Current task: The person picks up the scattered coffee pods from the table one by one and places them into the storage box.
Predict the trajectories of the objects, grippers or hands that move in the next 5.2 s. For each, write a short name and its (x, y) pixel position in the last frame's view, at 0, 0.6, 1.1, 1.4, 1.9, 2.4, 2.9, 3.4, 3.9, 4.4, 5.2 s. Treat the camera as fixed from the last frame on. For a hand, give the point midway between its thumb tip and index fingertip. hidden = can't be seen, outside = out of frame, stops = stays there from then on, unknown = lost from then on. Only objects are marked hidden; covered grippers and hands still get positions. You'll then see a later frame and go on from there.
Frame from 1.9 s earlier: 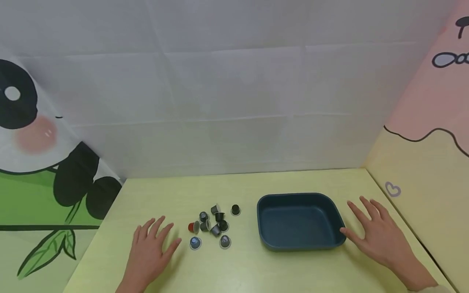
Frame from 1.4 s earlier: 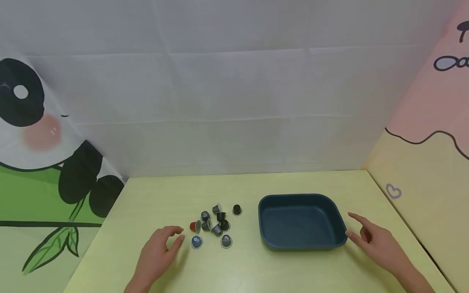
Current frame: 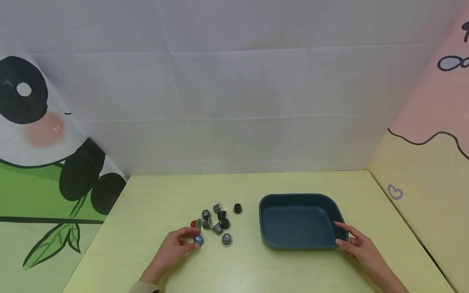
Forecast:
dark teal storage box: (303, 222) (299, 220) (295, 219) stops
blue coffee pod: (199, 240) (199, 241) (198, 242) (199, 242) (200, 241) (203, 233) (208, 227) (216, 222) (229, 214) (244, 207) (281, 198)
left hand: (194, 237) (195, 239) (195, 240) (194, 240) (196, 239) (198, 232) (204, 227) (211, 221) (224, 213) (240, 206) (275, 198)
right hand: (327, 230) (323, 231) (319, 230) (315, 230) stops

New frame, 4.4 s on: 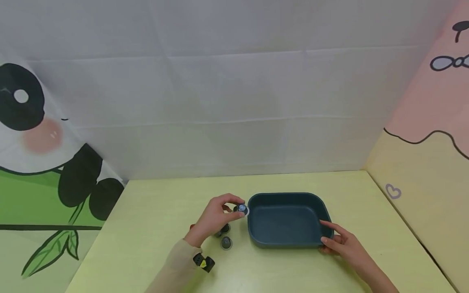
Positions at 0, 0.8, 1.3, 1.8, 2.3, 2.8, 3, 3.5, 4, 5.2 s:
blue coffee pod: (243, 209) (279, 200) (294, 197) (304, 205) (306, 218) (303, 220) stops
left hand: (239, 209) (273, 200) (287, 196) (298, 205) (300, 217) (300, 215) (302, 211) (299, 191) (266, 189) (190, 214)

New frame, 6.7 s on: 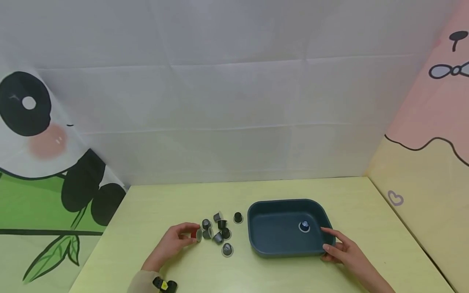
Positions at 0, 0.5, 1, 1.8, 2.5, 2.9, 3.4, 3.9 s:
red coffee pod: (196, 235) (197, 237) (198, 237) (197, 232) (206, 224) (216, 218) (226, 213) (239, 208)
left hand: (193, 232) (194, 235) (194, 236) (193, 230) (201, 223) (211, 218) (222, 212) (236, 207)

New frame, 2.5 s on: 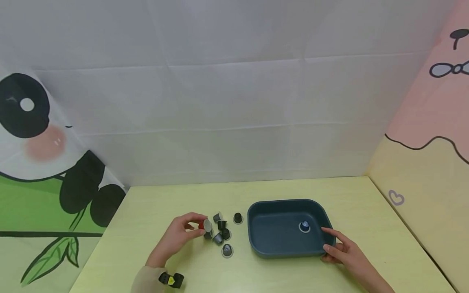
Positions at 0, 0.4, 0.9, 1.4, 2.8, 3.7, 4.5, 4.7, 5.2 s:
red coffee pod: (205, 225) (216, 219) (225, 214) (239, 209) (282, 198) (311, 214) (309, 219) stops
left hand: (201, 224) (210, 219) (221, 213) (236, 207) (277, 197) (306, 212) (304, 219) stops

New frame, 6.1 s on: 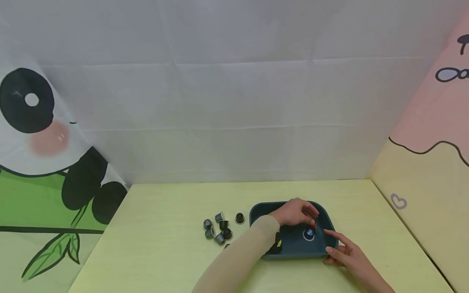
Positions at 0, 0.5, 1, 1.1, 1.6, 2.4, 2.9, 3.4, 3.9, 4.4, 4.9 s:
left hand: (310, 219) (309, 207) (300, 199) (297, 197) (270, 192) (224, 200) (200, 221) stops

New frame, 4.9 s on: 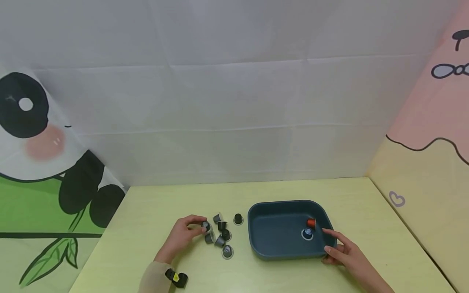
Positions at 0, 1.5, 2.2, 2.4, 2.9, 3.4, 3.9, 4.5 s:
gray coffee pod: (206, 225) (235, 221) (262, 215) (267, 211) (279, 205) (288, 201) (299, 205) (303, 214)
left hand: (200, 223) (228, 219) (255, 212) (261, 209) (272, 201) (282, 198) (293, 202) (297, 212)

